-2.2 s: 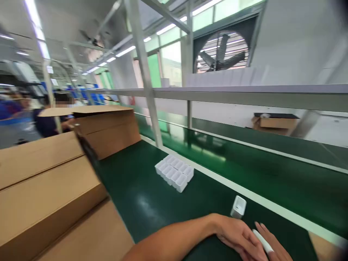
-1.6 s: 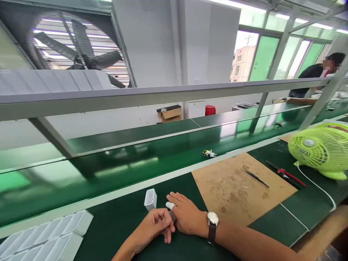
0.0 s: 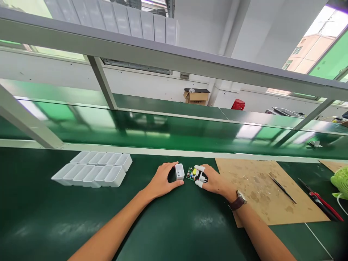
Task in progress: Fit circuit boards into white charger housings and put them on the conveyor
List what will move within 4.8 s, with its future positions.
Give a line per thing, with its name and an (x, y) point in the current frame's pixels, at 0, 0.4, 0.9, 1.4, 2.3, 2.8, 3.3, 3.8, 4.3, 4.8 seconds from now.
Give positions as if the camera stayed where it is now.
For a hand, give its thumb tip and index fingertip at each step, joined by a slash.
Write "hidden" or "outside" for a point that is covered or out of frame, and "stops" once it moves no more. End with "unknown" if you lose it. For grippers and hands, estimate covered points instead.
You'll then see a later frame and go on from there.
white charger housing: (179, 172) (179, 172) (181, 176) (180, 176) (180, 178) (181, 179) (184, 182) (185, 184) (183, 183) (188, 183)
circuit board with plug cap: (194, 174) (201, 167) (210, 164) (200, 166) (196, 168) (199, 167) (200, 170) (191, 172) (187, 172) (191, 171)
left hand: (182, 181)/(179, 164) (180, 182)/(176, 163) (180, 182)/(182, 166) (178, 181)/(181, 167) (179, 182)/(182, 167) (180, 184)/(183, 169) (184, 190)/(184, 168) (180, 179)/(183, 175) (185, 188)/(180, 164) (190, 197)/(181, 167)
right hand: (199, 182)/(194, 167) (201, 178)/(198, 163) (200, 184)/(199, 172) (197, 187)/(194, 176) (196, 186)/(194, 172) (195, 187)/(193, 173) (192, 189)/(192, 173) (194, 185)/(190, 176) (192, 187)/(185, 178) (192, 186)/(185, 183)

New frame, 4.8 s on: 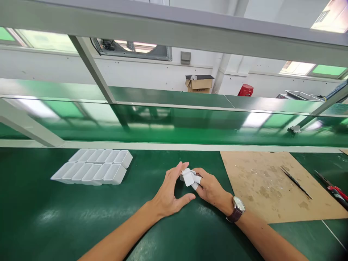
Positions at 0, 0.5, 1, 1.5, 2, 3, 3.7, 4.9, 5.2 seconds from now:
white charger housing: (190, 179) (190, 179) (188, 177) (189, 176) (192, 179) (182, 177) (172, 156) (179, 158) (179, 158)
circuit board with plug cap: (188, 177) (188, 175) (184, 171) (195, 165) (193, 169) (183, 171) (172, 151) (179, 151) (180, 152)
left hand: (193, 195)/(181, 163) (184, 180)/(187, 168) (180, 177)/(177, 162) (191, 188)/(179, 162) (191, 185)/(183, 164) (187, 181)/(175, 161) (180, 158)/(171, 150) (179, 148)/(172, 142) (180, 147)/(174, 145)
right hand: (196, 182)/(188, 179) (192, 182)/(188, 174) (190, 183)/(186, 174) (196, 173)/(189, 170) (196, 172)/(186, 172) (194, 183)/(189, 174) (189, 183)/(190, 177) stops

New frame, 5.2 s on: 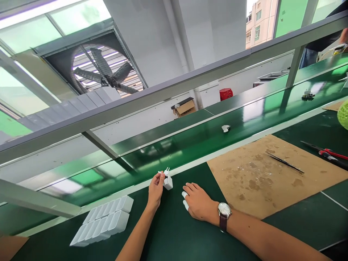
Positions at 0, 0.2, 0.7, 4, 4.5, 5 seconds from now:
circuit board with plug cap: (167, 178) (167, 178) (171, 172) stops
circuit board with plug cap: (226, 129) (226, 129) (226, 129) (191, 192) (183, 196) (183, 191)
left hand: (164, 174)/(164, 173) (173, 182)/(164, 172) (171, 187)/(160, 174) (174, 213)/(170, 187) (174, 211)/(170, 190) (173, 211)/(169, 191)
right hand: (186, 204)/(185, 198) (185, 205)/(185, 198) (190, 203)/(186, 197) (194, 188)/(188, 182) (191, 200)/(181, 188) (189, 195)/(185, 182)

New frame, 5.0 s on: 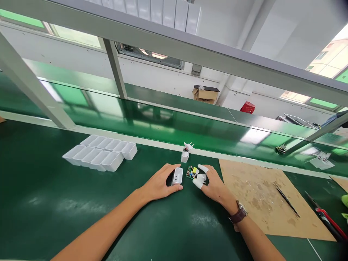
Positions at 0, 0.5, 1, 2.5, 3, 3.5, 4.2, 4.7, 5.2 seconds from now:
white charger housing: (178, 176) (177, 175) (180, 176) (188, 184) (187, 182) (188, 184) (188, 183) (192, 186) (190, 185)
circuit board with plug cap: (194, 173) (196, 172) (192, 178) (188, 176) (186, 175) (185, 180) (185, 178) (197, 177) (195, 176)
left hand: (180, 185)/(180, 166) (177, 184)/(178, 162) (178, 181)/(182, 164) (182, 186)/(183, 169) (184, 190)/(180, 161) (184, 189)/(181, 164) (181, 185)/(181, 163) (188, 191)/(192, 175) (189, 193)/(191, 174)
right hand: (197, 179)/(197, 167) (202, 180)/(201, 166) (199, 188)/(197, 174) (186, 195)/(194, 177) (193, 190)/(188, 181) (191, 189)/(186, 181) (190, 190)/(185, 183) (195, 181)/(186, 181) (193, 182)/(186, 179)

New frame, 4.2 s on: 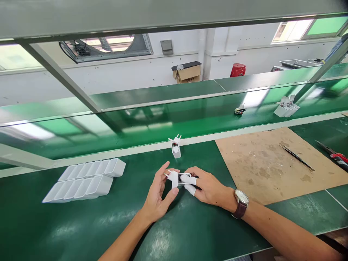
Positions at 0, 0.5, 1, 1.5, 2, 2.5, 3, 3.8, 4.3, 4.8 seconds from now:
white charger housing: (182, 181) (186, 184) (185, 183) (181, 182) (160, 158) (169, 153) stops
circuit board with plug cap: (176, 178) (188, 173) (187, 172) (180, 175) (158, 152) (169, 145) stops
white charger housing: (117, 167) (117, 167) (117, 167) (117, 167) (117, 167) (117, 167) (140, 166) (184, 180) (183, 179) (177, 179)
circuit board with plug cap: (240, 111) (240, 111) (240, 111) (240, 111) (240, 111) (240, 111) (240, 111) (240, 111) (180, 116) (182, 180)
left hand: (175, 187)/(168, 163) (185, 188)/(181, 174) (187, 190)/(181, 172) (183, 186)/(175, 165) (164, 160)/(151, 147) (164, 158)/(155, 145) (138, 169)/(136, 172) (184, 194)/(186, 181) (181, 192)/(184, 183) (180, 187)/(178, 187)
right hand: (189, 186)/(181, 181) (188, 178)/(182, 179) (188, 178)/(182, 176) (189, 187)/(181, 176) (189, 188)/(182, 177) (190, 188)/(185, 184) (189, 188)/(182, 179) (197, 128)/(197, 119) (193, 120)/(193, 119) (205, 176)/(198, 163)

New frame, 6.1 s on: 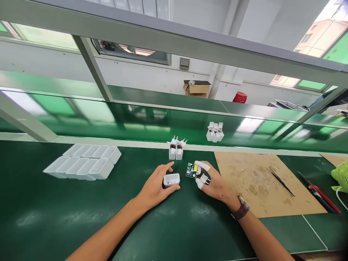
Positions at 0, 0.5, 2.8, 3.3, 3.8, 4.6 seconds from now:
white charger housing: (172, 180) (179, 180) hidden hidden (182, 180) (181, 178)
circuit board with plug cap: (194, 171) (189, 177) hidden hidden (165, 176) (169, 180)
left hand: (177, 186)/(174, 163) (179, 189)/(180, 170) unknown

